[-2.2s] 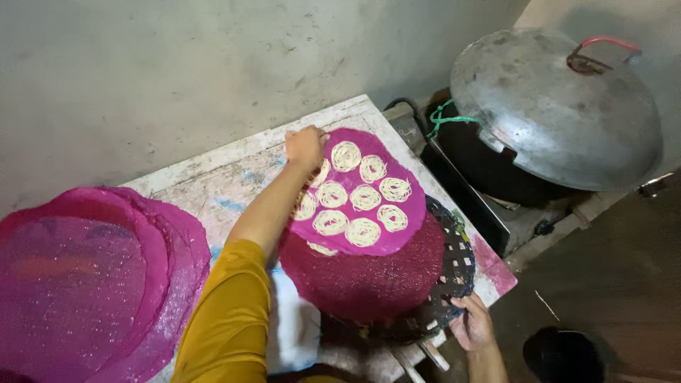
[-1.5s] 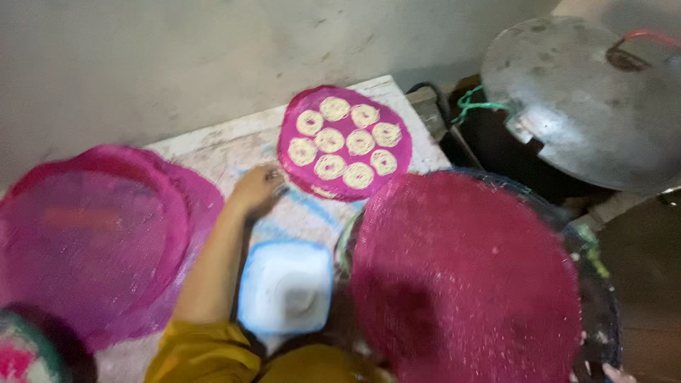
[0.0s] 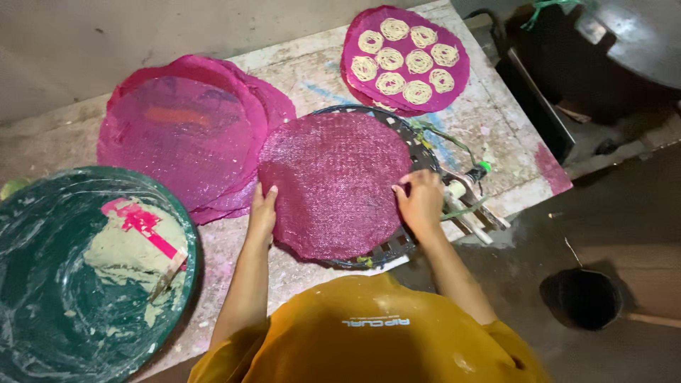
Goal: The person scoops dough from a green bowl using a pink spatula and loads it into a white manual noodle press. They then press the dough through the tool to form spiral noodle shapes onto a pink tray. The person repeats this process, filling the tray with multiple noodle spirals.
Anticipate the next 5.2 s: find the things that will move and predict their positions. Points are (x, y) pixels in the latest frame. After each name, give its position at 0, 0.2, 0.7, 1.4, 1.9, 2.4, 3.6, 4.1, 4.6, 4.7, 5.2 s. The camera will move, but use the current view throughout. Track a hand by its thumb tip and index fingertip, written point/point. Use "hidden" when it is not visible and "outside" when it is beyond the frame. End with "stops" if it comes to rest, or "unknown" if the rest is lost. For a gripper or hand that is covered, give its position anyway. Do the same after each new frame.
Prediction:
black plastic basket tray: (362, 187) (358, 188) (355, 188) (380, 194) (364, 145) (368, 179) stops
dark pink round mesh liner: (335, 185) (335, 186) (358, 187) (382, 195) (363, 142) (368, 177) stops
white manual noodle press: (464, 199) (464, 199) (463, 196) (571, 244) (494, 287) (603, 230) (330, 181) (335, 173) (340, 156) (340, 153) (325, 157)
left hand: (274, 181)/(263, 170) (272, 191)/(269, 178) (291, 206)/(288, 188) (310, 216)/(308, 197) (295, 196)/(296, 179) (307, 211)/(303, 191) (246, 140)/(267, 145) (251, 131)/(271, 138) (302, 149)/(331, 160) (308, 159)/(327, 164) (240, 117)/(275, 107)
right hand: (393, 186)/(403, 181) (403, 182)/(410, 174) (471, 201)/(489, 182) (604, 273)/(625, 244) (552, 306)/(534, 260) (583, 278)/(602, 240) (370, 182)/(387, 217) (376, 172)/(397, 206) (377, 162)/(385, 186) (376, 160)/(380, 181) (373, 157)/(379, 191)

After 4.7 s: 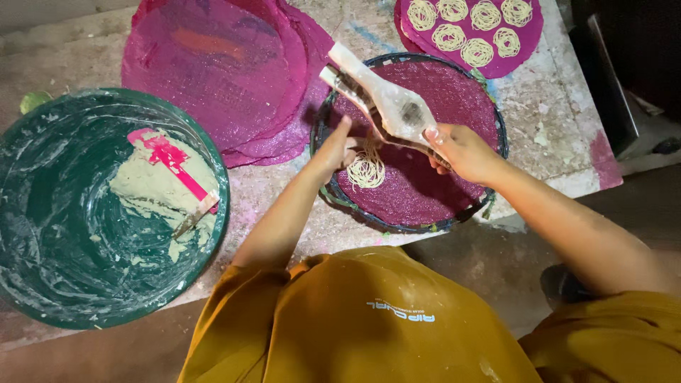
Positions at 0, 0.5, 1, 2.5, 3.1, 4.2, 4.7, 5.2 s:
white manual noodle press: (397, 117) (385, 124) (377, 100) (401, 79) (396, 70) (418, 34) (445, 27) (341, 288)
left hand: (348, 116)/(365, 124) (288, 58)/(331, 51) (289, 52)/(313, 62) (336, 54)/(345, 41) (330, 10)/(339, 30) (367, 31)/(388, 53) (382, 82)/(379, 32) (345, 281)/(357, 262)
right hand: (429, 130)/(427, 153) (426, 125)/(424, 163) (405, 103)/(417, 130) (437, 92)/(435, 123) (427, 71)/(438, 100) (449, 48)/(451, 76) (466, 63)/(460, 73) (389, 275)/(378, 229)

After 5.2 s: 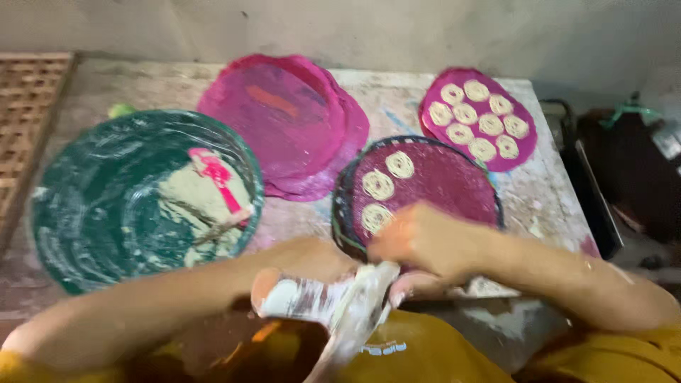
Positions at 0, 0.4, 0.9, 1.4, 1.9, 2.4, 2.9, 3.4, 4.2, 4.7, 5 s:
white manual noodle press: (351, 309) (232, 283) (133, 196) (92, 232) (92, 237) (81, 230) (12, 224) (70, 244) (87, 243) stops
green bowl: (146, 202) (146, 202) (146, 202) (146, 202) (146, 202) (159, 192) (172, 195) (161, 195) stops
pink spatula: (218, 180) (218, 180) (218, 180) (218, 180) (218, 180) (218, 180) (218, 180) (255, 181) (250, 162) stops
dough-covered wooden scraper: (221, 228) (221, 228) (221, 228) (221, 228) (221, 228) (221, 228) (221, 228) (221, 228) (198, 230) (203, 254) (213, 254)
lump of pale dough: (199, 199) (199, 199) (199, 199) (199, 199) (199, 199) (179, 193) (186, 213) (162, 214) stops
left hand: (355, 305)/(366, 294) (216, 292)/(229, 283) (142, 229)/(153, 230) (113, 248)/(96, 229) (116, 243)/(97, 224) (109, 242)/(95, 231) (53, 241)/(36, 230) (98, 252)/(78, 238) (118, 244)/(102, 235) (119, 241)/(91, 227) (121, 242)/(91, 229)
right hand: (396, 298)/(391, 263) (293, 284)/(298, 278) (194, 175)/(173, 154) (211, 264)/(200, 260) (242, 282)/(217, 280) (223, 200)/(198, 168) (273, 223)/(272, 219) (281, 185)/(277, 178) (224, 226)/(225, 224) (241, 251)/(223, 244) (243, 243)/(248, 242)

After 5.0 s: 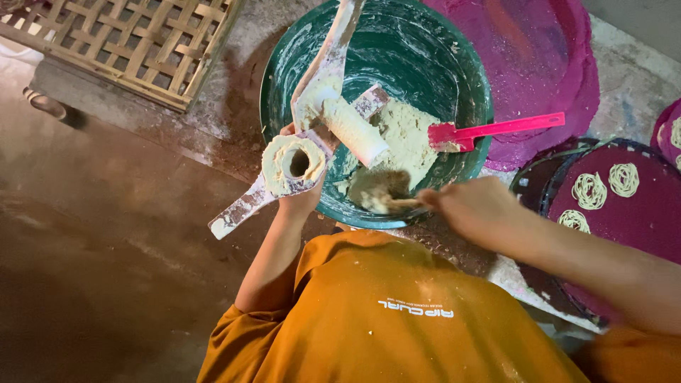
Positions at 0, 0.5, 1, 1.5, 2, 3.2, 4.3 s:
white manual noodle press: (304, 140) (307, 119) (406, 133) (375, 92) (380, 81) (386, 134) (320, 60)
dough-covered wooden scraper: (402, 202) (414, 192) (442, 158) (435, 136) (421, 128) (412, 158) (387, 153)
left hand: (331, 154)/(313, 130) (327, 134)/(316, 107) (413, 166)/(417, 129) (381, 107)/(365, 56) (385, 94)/(346, 25) (396, 178)/(397, 116) (324, 85)/(300, 25)
right hand: (438, 206)/(435, 202) (450, 193)/(439, 184) (471, 165)/(446, 157) (444, 159)/(438, 123) (427, 146)/(416, 130) (441, 166)/(439, 162) (416, 175)/(398, 148)

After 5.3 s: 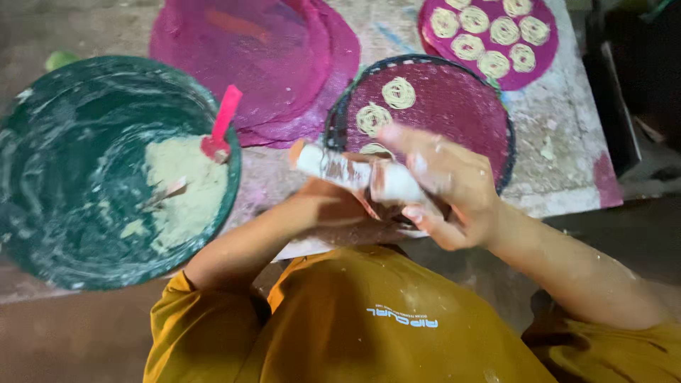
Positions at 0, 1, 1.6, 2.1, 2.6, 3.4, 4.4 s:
white manual noodle press: (388, 183) (443, 174) (462, 172) (465, 157) (464, 152) (451, 122) (479, 116)
left hand: (404, 216)/(416, 181) (375, 108)/(385, 109) (391, 101)/(401, 104) (405, 132)/(421, 149) (399, 121)/(415, 107) (386, 56)/(401, 68) (400, 145)/(407, 111)
right hand: (416, 209)/(418, 153) (479, 201)/(467, 239) (496, 191)/(491, 231) (495, 182)/(480, 206) (494, 181)/(467, 212) (477, 144)/(478, 180) (497, 146)/(490, 164)

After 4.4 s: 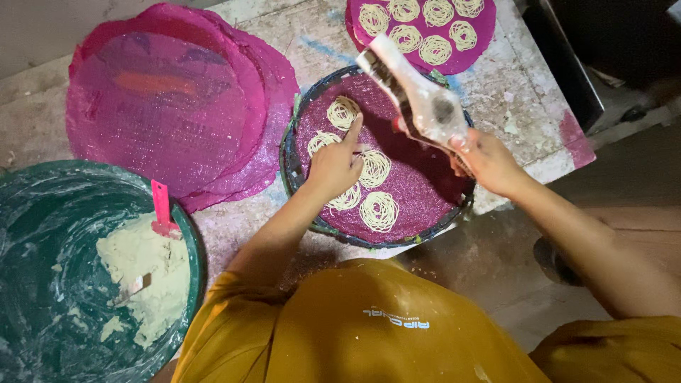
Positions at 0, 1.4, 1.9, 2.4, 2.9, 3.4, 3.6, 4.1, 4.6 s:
white manual noodle press: (429, 111) (407, 83) (416, 70) (407, 90) (403, 66) (410, 53) (410, 46) (440, 29) (438, 63)
left hand: (359, 156)/(356, 119) (320, 25)/(346, 33) (368, 73)/(382, 81) (350, 21)/(364, 29) (337, 0)/(342, 24) outside/(349, 12) (335, 0)/outside (372, 38)/(368, 19) (398, 113)/(397, 83)
right hand: (454, 138)/(452, 156) (440, 96)/(449, 117) (443, 94)/(452, 118) (445, 94)/(443, 130) (434, 73)/(440, 96) (439, 61)/(447, 79) (441, 60)/(452, 83) (462, 54)/(461, 80) (467, 130)/(474, 117)

